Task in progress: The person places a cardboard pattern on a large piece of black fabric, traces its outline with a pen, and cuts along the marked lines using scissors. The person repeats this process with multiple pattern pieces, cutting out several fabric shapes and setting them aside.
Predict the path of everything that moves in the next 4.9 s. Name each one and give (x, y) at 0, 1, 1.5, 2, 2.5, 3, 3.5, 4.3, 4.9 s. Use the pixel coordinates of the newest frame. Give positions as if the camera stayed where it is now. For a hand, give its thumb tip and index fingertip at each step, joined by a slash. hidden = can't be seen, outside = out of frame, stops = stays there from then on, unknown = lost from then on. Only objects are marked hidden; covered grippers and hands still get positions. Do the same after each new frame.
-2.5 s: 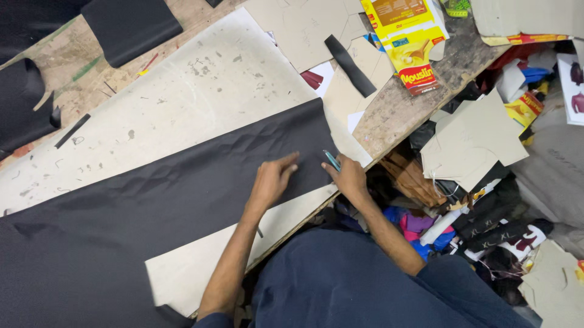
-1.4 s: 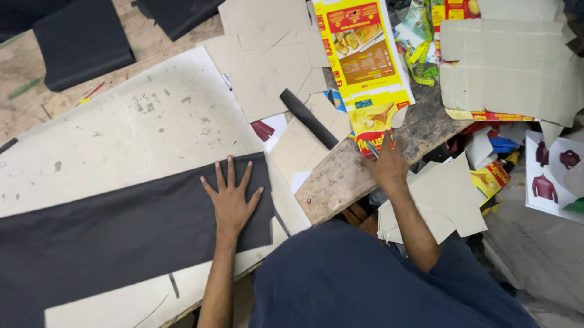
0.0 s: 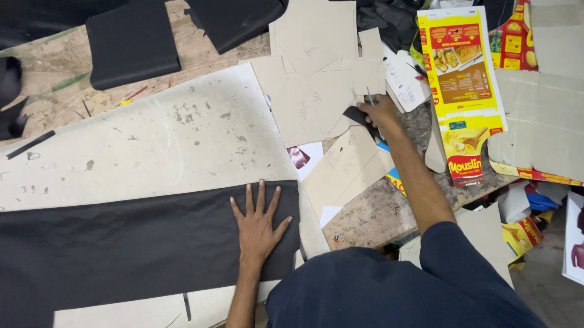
teal craft knife: (370, 97) (404, 120) (443, 147) (303, 268) (272, 249) (259, 255) (259, 273) (264, 273) (287, 267)
folded curved cardboard pattern: (358, 80) (359, 115) (361, 147) (260, 273) (251, 225) (252, 223) (250, 222) (250, 221) (254, 231)
wavy black fabric strip: (360, 118) (369, 147) stops
left hand: (291, 218)/(278, 189) (291, 215)/(277, 186) (344, 229)/(327, 190) (239, 265)/(243, 260) (241, 193)/(248, 186) (265, 225)/(268, 199) (241, 275)/(236, 239) (234, 286)/(230, 241) (177, 260)/(181, 243)

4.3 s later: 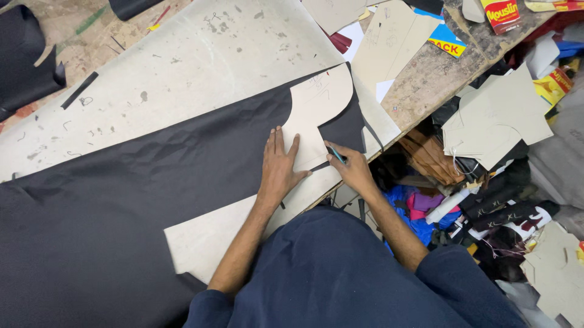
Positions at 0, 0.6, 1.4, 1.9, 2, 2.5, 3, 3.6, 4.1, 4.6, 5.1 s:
teal craft knife: (337, 156) (358, 143) (365, 141) (352, 160) (350, 173) (335, 146) (328, 137) (326, 160) (327, 162) (327, 165) (367, 105)
folded curved cardboard pattern: (312, 111) (326, 107) (272, 131) (289, 135) (297, 142) (320, 115) (309, 114) stops
left hand: (312, 176)/(298, 135) (266, 143)/(263, 130) (216, 189)/(201, 179) (268, 183)/(273, 166) (296, 184)/(310, 167) (296, 152)/(319, 135) (331, 114)/(333, 88) (332, 118)/(333, 84) (333, 118)/(332, 84) (333, 115)/(333, 85) (333, 108)/(333, 86)
right hand: (327, 156)/(326, 142) (339, 146)/(362, 124) (356, 141)/(355, 122) (338, 159)/(335, 154) (338, 158)/(328, 159) (323, 149)/(325, 131) (315, 140)/(320, 119) (318, 166)/(319, 143) (320, 165)/(318, 145) (321, 168)/(318, 147) (354, 114)/(366, 108)

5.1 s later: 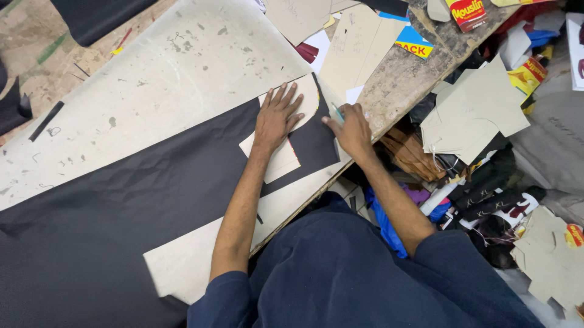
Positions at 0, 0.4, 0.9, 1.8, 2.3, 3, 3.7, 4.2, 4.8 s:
teal craft knife: (339, 112) (308, 125) (302, 128) (311, 94) (313, 90) (314, 84) (260, 120) (271, 94) (296, 36)
folded curved cardboard pattern: (281, 128) (280, 124) (280, 126) (274, 122) (274, 124) (273, 122) (282, 109) (277, 128) (279, 119)
left hand: (305, 118)/(303, 96) (301, 115)/(301, 94) (296, 117)/(305, 94) (296, 155)/(270, 151) (297, 155)/(270, 155) (278, 155)/(273, 131) (290, 150)/(275, 136) (286, 151)/(284, 120) (275, 144)/(283, 117)
right hand: (326, 122)/(338, 114) (318, 125)/(319, 121) (316, 125)/(310, 114) (314, 106)/(301, 85) (313, 102)/(300, 82) (314, 93)/(302, 71) (253, 132)/(245, 132) (265, 112)/(261, 115) (272, 66)/(268, 65)

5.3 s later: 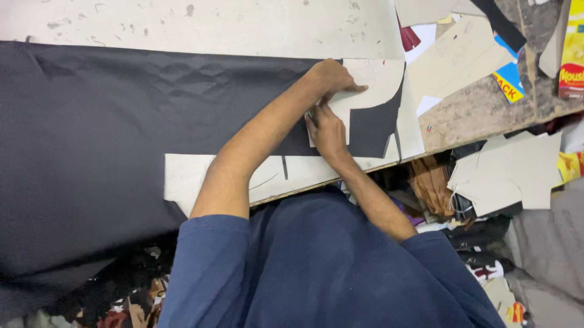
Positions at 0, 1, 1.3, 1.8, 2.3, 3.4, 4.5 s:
teal craft knife: (313, 117) (360, 148) (359, 143) (399, 153) (353, 125) (377, 173) (401, 100)
folded curved cardboard pattern: (351, 91) (351, 100) (347, 96) (341, 96) (345, 97) (350, 99) (349, 104)
left hand: (330, 97)/(366, 89) (331, 105)/(367, 91) (351, 92)/(369, 87) (328, 88)/(366, 84) (329, 121)/(368, 86) (332, 120)/(375, 84) (328, 127)/(395, 86)
right hand: (308, 117)/(311, 105) (328, 154)/(316, 147) (327, 154)/(319, 148) (364, 155)/(358, 148) (350, 128)/(354, 118) (371, 156)/(374, 151) (395, 99)/(400, 92)

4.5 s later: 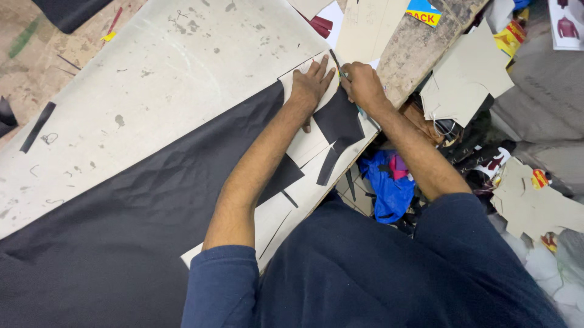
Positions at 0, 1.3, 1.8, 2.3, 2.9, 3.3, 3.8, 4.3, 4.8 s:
teal craft knife: (347, 77) (313, 145) (327, 163) (354, 171) (364, 104) (338, 45) (293, 29) (296, 94) (298, 153)
folded curved cardboard pattern: (306, 105) (318, 112) (318, 113) (306, 108) (298, 103) (341, 116) (195, 139) (198, 144) (223, 151)
left hand: (301, 135)/(334, 67) (328, 116)/(353, 88) (325, 108)/(352, 89) (308, 98)/(343, 83) (302, 104)/(317, 57) (330, 107)/(352, 78) (199, 173)/(184, 181) (199, 173)/(184, 179) (204, 123)/(215, 103)
right hand: (342, 79)/(342, 70) (325, 118)/(329, 118) (319, 135)/(323, 127) (327, 144)/(326, 135) (372, 110)/(371, 108) (326, 55)/(325, 46) (293, 38)/(288, 31) unknown

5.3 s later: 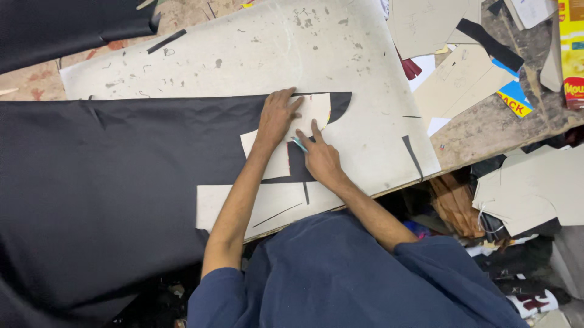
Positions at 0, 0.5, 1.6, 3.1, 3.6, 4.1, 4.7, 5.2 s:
teal craft knife: (299, 145) (298, 140) (306, 143) (308, 138) (313, 126) (237, 120) (284, 86) (270, 14)
folded curved cardboard pattern: (287, 129) (281, 128) (280, 128) (275, 124) (278, 122) (277, 118) (266, 131) (271, 123)
left hand: (296, 115)/(301, 99) (283, 144)/(282, 106) (280, 144)/(275, 105) (277, 136)/(290, 120) (287, 147)/(286, 122) (283, 146)/(281, 132) (272, 150)/(282, 125) (273, 147)/(281, 123)
right hand: (311, 151)/(299, 130) (301, 149)/(293, 126) (313, 151)/(304, 131) (316, 144)/(306, 129) (311, 129)/(312, 118) (242, 121)/(233, 118) (259, 106)/(253, 111) (263, 54)/(257, 57)

